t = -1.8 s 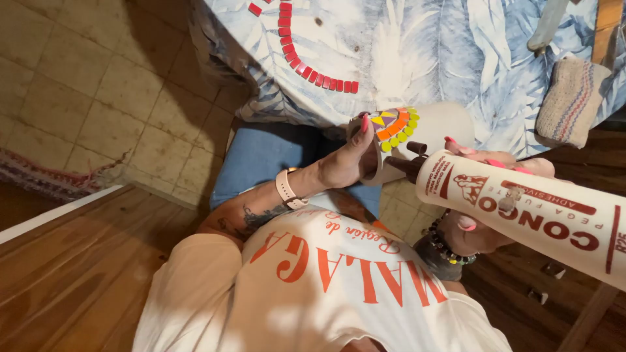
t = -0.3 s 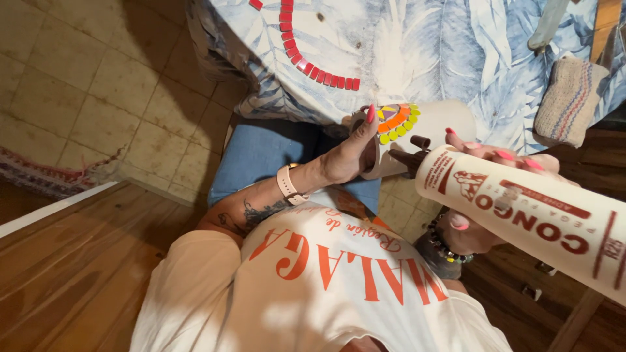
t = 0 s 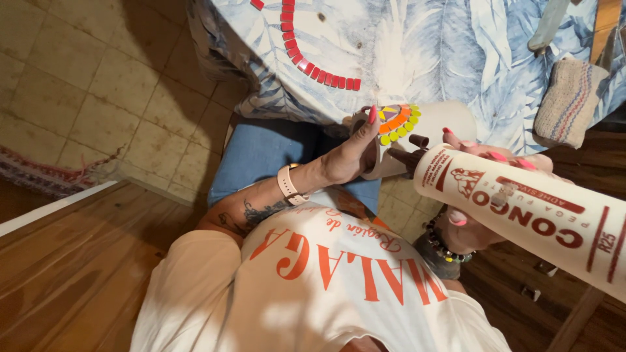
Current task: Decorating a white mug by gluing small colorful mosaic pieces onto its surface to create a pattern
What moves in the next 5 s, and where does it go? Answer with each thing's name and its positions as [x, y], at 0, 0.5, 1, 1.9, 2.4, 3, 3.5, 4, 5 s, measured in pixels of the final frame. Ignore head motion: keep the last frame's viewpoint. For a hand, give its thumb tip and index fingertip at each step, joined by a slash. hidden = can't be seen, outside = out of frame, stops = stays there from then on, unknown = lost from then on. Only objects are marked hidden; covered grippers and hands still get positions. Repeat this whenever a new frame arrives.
right hand: [455, 215]/[519, 167] [457, 212]/[507, 175] [459, 214]/[508, 178] [473, 205]/[512, 173] [458, 214]/[515, 180] [469, 203]/[522, 171] [464, 212]/[521, 174] [467, 209]/[525, 174] [476, 207]/[529, 182]

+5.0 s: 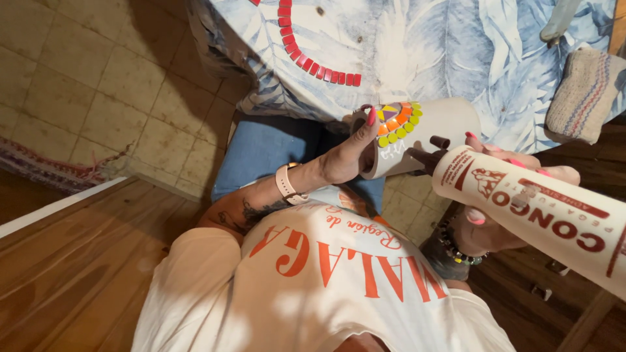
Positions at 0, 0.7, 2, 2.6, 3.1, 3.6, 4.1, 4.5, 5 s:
white Congo glue bottle: [538, 214] [543, 198] [552, 189] [549, 179] [546, 194] [511, 235] [565, 127] [553, 13] [565, 2]
right hand: [478, 206]/[535, 180] [497, 204]/[544, 169] [498, 196]/[561, 152] [500, 194]/[559, 148] [484, 207]/[547, 160] [447, 236]/[509, 194] [594, 151]/[587, 96] [529, 25]/[559, 2] [381, 97]/[372, 71]

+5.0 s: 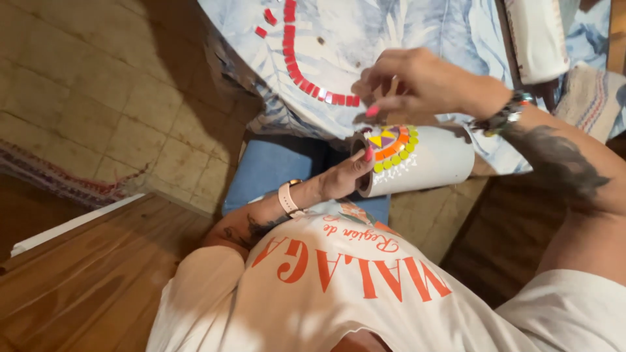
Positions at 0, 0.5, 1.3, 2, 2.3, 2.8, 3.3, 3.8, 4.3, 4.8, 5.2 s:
white mug with mosaic pattern: [414, 159] [418, 156] [425, 140] [428, 140] [428, 138] [424, 132] [423, 131] [422, 134] [415, 133] [402, 136] [397, 136]
small red mosaic tile: [356, 102] [356, 102] [529, 105] [389, 158] [384, 152] [383, 152] [382, 151] [382, 151] [381, 148] [378, 146] hidden
left hand: [372, 151]/[402, 147] [383, 125]/[414, 137] [382, 91]/[426, 105] [383, 103]/[432, 131] [385, 107]/[428, 135] [393, 99]/[423, 138] [392, 101]/[403, 153] [387, 116]/[398, 159] [366, 155]/[374, 121] [369, 194]/[355, 128] [378, 202]/[366, 126]
right hand: [375, 111]/[367, 87] [381, 84]/[380, 63] [543, 78]/[561, 71] [392, 162]/[397, 151] [388, 159]/[399, 143] [388, 155]/[395, 149] [386, 155]/[393, 149] [385, 154]/[393, 148] [381, 164]/[396, 142] [377, 170]/[380, 141] [370, 169]/[378, 139]

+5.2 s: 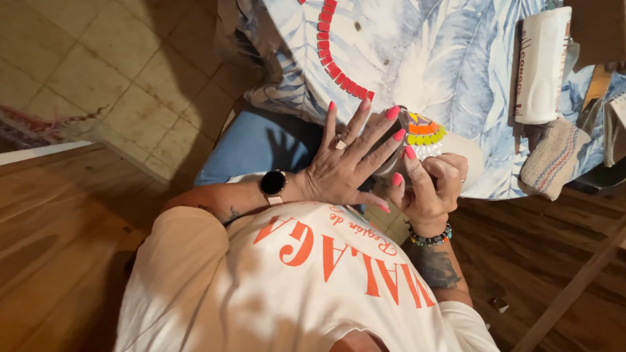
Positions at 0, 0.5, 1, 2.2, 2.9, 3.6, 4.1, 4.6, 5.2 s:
white mug with mosaic pattern: [429, 152] [429, 152] [430, 153] [431, 153] [432, 154] [444, 152] [451, 150] stops
left hand: [394, 211]/[404, 135] [394, 217]/[405, 139] [389, 223]/[407, 144] [382, 159]/[354, 159] [360, 142]/[355, 168] [392, 170]/[417, 146] [404, 154]/[416, 152] [411, 152]/[417, 153] [414, 147]/[423, 149]
right hand: [395, 177]/[408, 149] [395, 176]/[408, 148] [395, 176]/[409, 148] [397, 176]/[410, 150] [396, 175]/[409, 150] [403, 175]/[426, 163] [409, 168]/[419, 164] stops

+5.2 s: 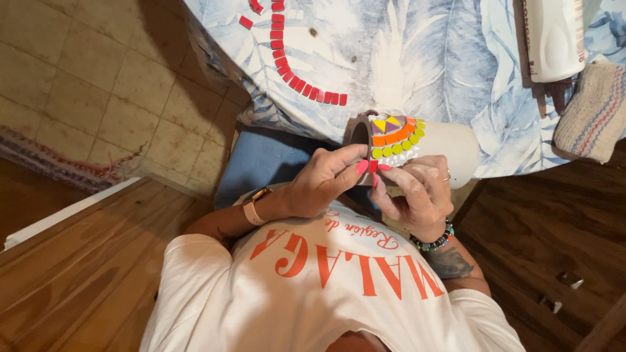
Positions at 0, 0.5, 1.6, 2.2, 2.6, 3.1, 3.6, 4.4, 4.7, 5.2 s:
small red mosaic tile: [343, 100] [343, 100] [343, 100] [343, 104] [363, 135] [394, 182] [384, 171] stops
left hand: [368, 161]/[383, 157] [366, 162]/[383, 158] [362, 180]/[378, 161] [362, 187]/[380, 163] [366, 183]/[378, 175] [368, 185]/[388, 165] stops
right hand: [377, 173]/[386, 169] [375, 174]/[385, 170] [416, 93]/[418, 89] [354, 104]/[359, 87] [434, 143]/[460, 128] [390, 190]/[398, 185] [381, 184]/[394, 171] [387, 177]/[393, 168] stops

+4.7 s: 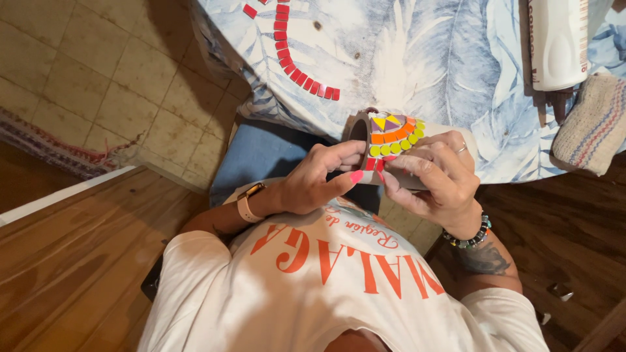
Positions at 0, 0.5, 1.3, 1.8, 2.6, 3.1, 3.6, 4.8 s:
small red mosaic tile: [336, 95] [336, 95] [336, 95] [336, 95] [336, 95] [336, 95] [336, 99] [394, 166]
left hand: [367, 173]/[387, 155] [366, 174]/[387, 156] [366, 172]/[385, 158] [365, 172]/[386, 156] [366, 173]/[387, 157] [362, 176]/[378, 160] [358, 185]/[374, 156] [363, 181]/[379, 156]
right hand: [384, 171]/[391, 161] [383, 170]/[390, 160] [384, 169]/[389, 160] [383, 170]/[389, 160] [384, 169]/[389, 161] [487, 98]/[495, 87] [337, 114]/[347, 89] [390, 180]/[401, 157]

